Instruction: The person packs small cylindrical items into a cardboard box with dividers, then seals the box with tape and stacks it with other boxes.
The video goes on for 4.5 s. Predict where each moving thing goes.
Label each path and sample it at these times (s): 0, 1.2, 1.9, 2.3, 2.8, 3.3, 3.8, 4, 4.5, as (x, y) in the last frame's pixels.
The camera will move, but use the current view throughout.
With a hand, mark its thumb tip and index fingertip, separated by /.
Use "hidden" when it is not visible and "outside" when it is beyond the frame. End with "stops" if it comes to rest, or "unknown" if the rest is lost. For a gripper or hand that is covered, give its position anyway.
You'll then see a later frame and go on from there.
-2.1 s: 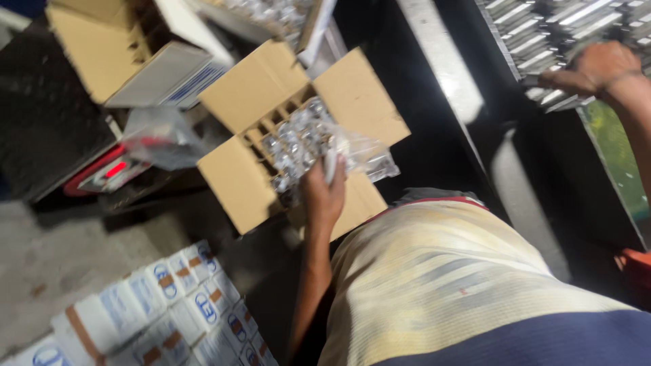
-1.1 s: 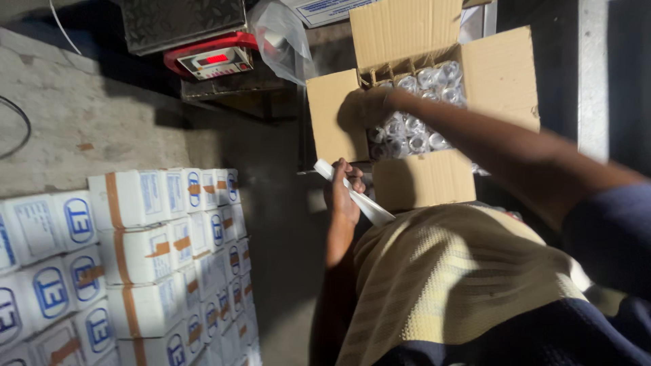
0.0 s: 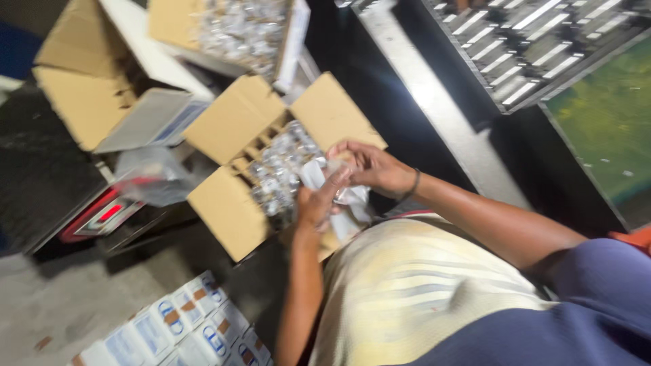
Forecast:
thin bundle of plastic sleeves: (328, 191) (323, 181) (289, 245) (293, 260) (292, 233) (288, 183) (284, 184) (298, 181) (319, 172)
shiny metal cylinder: hidden (460, 77) (273, 185) (254, 166) hidden hidden hidden hidden hidden
shiny metal cylinder: hidden hidden hidden hidden hidden hidden (521, 35) (540, 33) (381, 154)
clear plastic sleeve: (341, 175) (342, 161) (268, 186) (254, 166) hidden hidden hidden hidden hidden
clear plastic sleeve: hidden hidden hidden hidden hidden (344, 185) (307, 170) (321, 163) (336, 153)
left hand: (338, 173)/(324, 168) (333, 169)/(326, 170) (252, 221)/(266, 227) (264, 238)/(274, 242) (284, 217)/(287, 206) (304, 179)/(300, 179) (296, 174)/(291, 183) (310, 170)/(308, 179) (328, 162)/(331, 169)
right hand: (344, 186)/(329, 159) (466, 74)/(470, 74) (275, 168)/(270, 171) (255, 185)/(240, 179) (251, 185)/(239, 171) (336, 168)/(336, 158) (485, 44)/(506, 5) (520, 45)/(526, 18) (397, 145)/(384, 163)

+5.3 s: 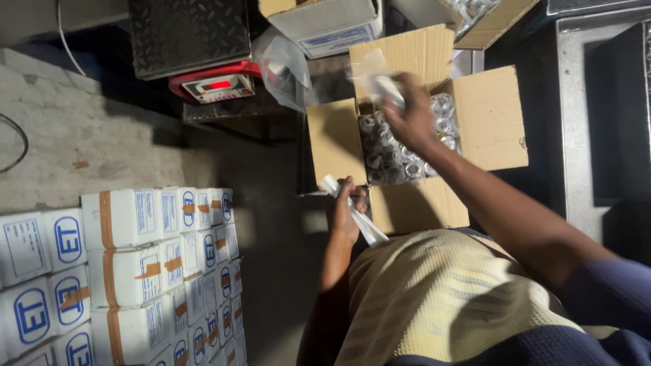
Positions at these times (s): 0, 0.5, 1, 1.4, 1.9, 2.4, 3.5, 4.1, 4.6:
thin bundle of plastic sleeves: (355, 211) (363, 189) (435, 187) (403, 156) (420, 168) (434, 164) (366, 201) (373, 196) hidden
shiny metal cylinder: (389, 94) (365, 108) stops
shiny metal cylinder: hidden hidden hidden outside outside (502, 168) (392, 105) (382, 105) (384, 103)
clear plastic sleeve: (378, 81) (363, 109) hidden hidden hidden hidden hidden hidden hidden
clear plastic sleeve: hidden hidden (459, 169) (430, 146) (451, 157) (463, 144) (380, 107) (381, 106) hidden
left hand: (350, 180)/(351, 189) (361, 172)/(359, 160) (451, 161)/(445, 160) (422, 152)/(408, 157) (440, 164)/(428, 172) (454, 159)/(445, 168) (364, 172)/(364, 173) (368, 173)/(368, 169) (416, 156)/(404, 169)
right hand: (377, 102)/(385, 80) (377, 188)/(379, 173) (468, 176)/(461, 145) outside outside (527, 172)/(501, 179) (388, 119)/(386, 88) (393, 110)/(391, 98) (456, 169)/(463, 153)

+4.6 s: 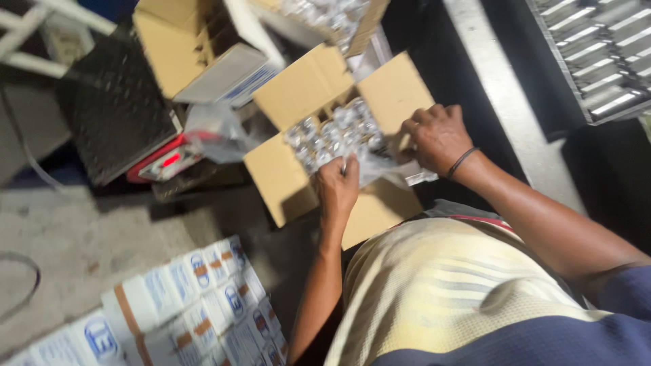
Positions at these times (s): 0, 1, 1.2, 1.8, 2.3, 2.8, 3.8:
shiny metal cylinder: hidden (619, 12) (568, 38) (391, 177) (320, 122) (323, 115) (323, 115)
clear plastic sleeve: (378, 168) (389, 155) (402, 155) (385, 171) (333, 118) (351, 111) hidden
large clear plastic bag: (217, 132) (217, 132) (217, 132) (217, 132) (217, 132) (208, 125) (248, 148)
left hand: (361, 159)/(357, 175) (375, 158)/(371, 164) (378, 150)/(377, 159) (346, 155)/(353, 170) (322, 192)/(333, 206) (265, 141)/(262, 141) (242, 132)/(234, 137)
right hand: (399, 160)/(400, 142) (590, 27)/outside (552, 25)/(584, 38) (391, 160)/(378, 163) (321, 122)/(314, 117) (368, 112)/(372, 93) (373, 145)/(366, 118)

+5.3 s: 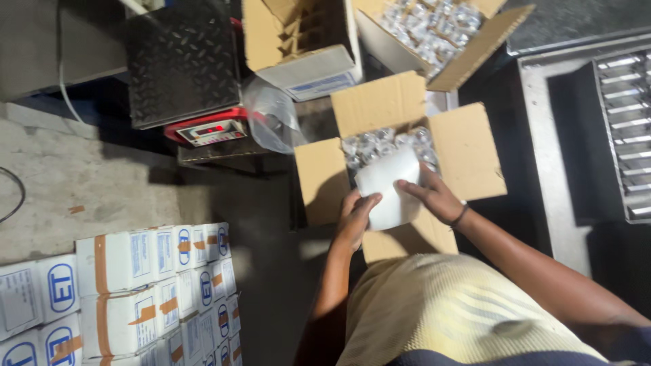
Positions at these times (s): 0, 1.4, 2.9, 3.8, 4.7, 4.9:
thick bundle of plastic sleeves: (390, 188) (432, 233) (402, 175) (407, 199) (391, 185) (394, 196)
clear plastic sleeve: hidden hidden hidden (454, 172) (423, 185) (426, 185)
left hand: (379, 200)/(376, 192) (411, 236)/(402, 208) (410, 168)/(415, 165) (408, 185)/(410, 177) (412, 187)/(396, 192) (417, 194)/(400, 200)
right hand: (406, 186)/(401, 166) (473, 234)/(454, 212) (413, 205)/(408, 194) (481, 161)/(473, 169) outside outside

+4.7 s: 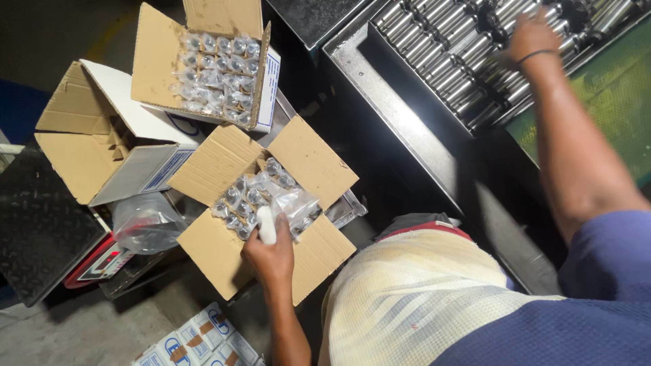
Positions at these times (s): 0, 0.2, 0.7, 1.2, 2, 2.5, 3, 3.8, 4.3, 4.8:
thick bundle of plastic sleeves: (267, 225) (270, 235) (283, 242) (295, 216) (284, 267) (280, 269) (283, 245) (276, 214) (285, 221) (291, 218)
shiny metal cylinder: hidden hidden (527, 22) (396, 133) (262, 149) (259, 164) (257, 170) stops
shiny metal cylinder: hidden hidden hidden hidden hidden hidden hidden hidden (543, 65) (504, 91)
clear plastic sleeve: (295, 206) (294, 208) (304, 206) (317, 196) (256, 142) (264, 160) hidden hidden hidden hidden
clear plastic sleeve: hidden hidden hidden hidden hidden hidden (287, 214) (300, 201) (307, 202) (313, 203)
left hand: (284, 216)/(277, 226) (287, 223)/(281, 233) (301, 227)/(291, 231) (304, 209)/(295, 206) (273, 243)/(282, 246) (272, 247)/(275, 242) (273, 234)/(276, 220) (288, 210)/(282, 219) (301, 211)/(294, 217) (306, 209)/(301, 215)
right hand: (496, 58)/(521, 16) (505, 42)/outside (522, 28)/outside (411, 124)/(412, 136) (263, 151)/(261, 136) (254, 175)/(252, 168) (287, 213)/(276, 200) (429, 106)/(444, 64) (532, 68)/(544, 59) (487, 99)/(536, 87)

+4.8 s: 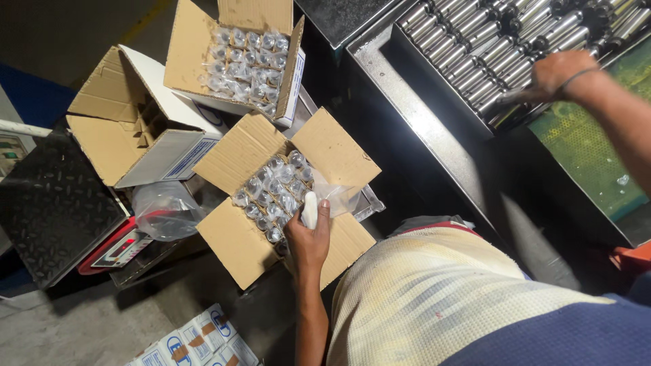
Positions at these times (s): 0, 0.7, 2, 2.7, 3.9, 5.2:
cardboard box with dividers: (285, 201) (285, 201) (285, 201) (285, 201) (288, 235) (299, 230)
thick bundle of plastic sleeves: (310, 209) (307, 209) (284, 288) (301, 271) (243, 265) (311, 249)
shiny metal cylinder: (521, 97) (338, 199) (300, 143) (306, 137) hidden hidden
clear plastic sleeve: (333, 195) (328, 201) (294, 142) (306, 137) hidden hidden
left hand: (327, 201)/(319, 208) (318, 203)/(327, 214) (283, 261)/(288, 265) (308, 269)/(304, 283) (272, 244)/(221, 246) (326, 232)/(313, 215)
right hand: (503, 103)/(552, 93) (344, 210)/(357, 198) (299, 152)/(300, 138) (302, 154)/(306, 139) (296, 142)/(298, 145) (300, 198)/(297, 192)

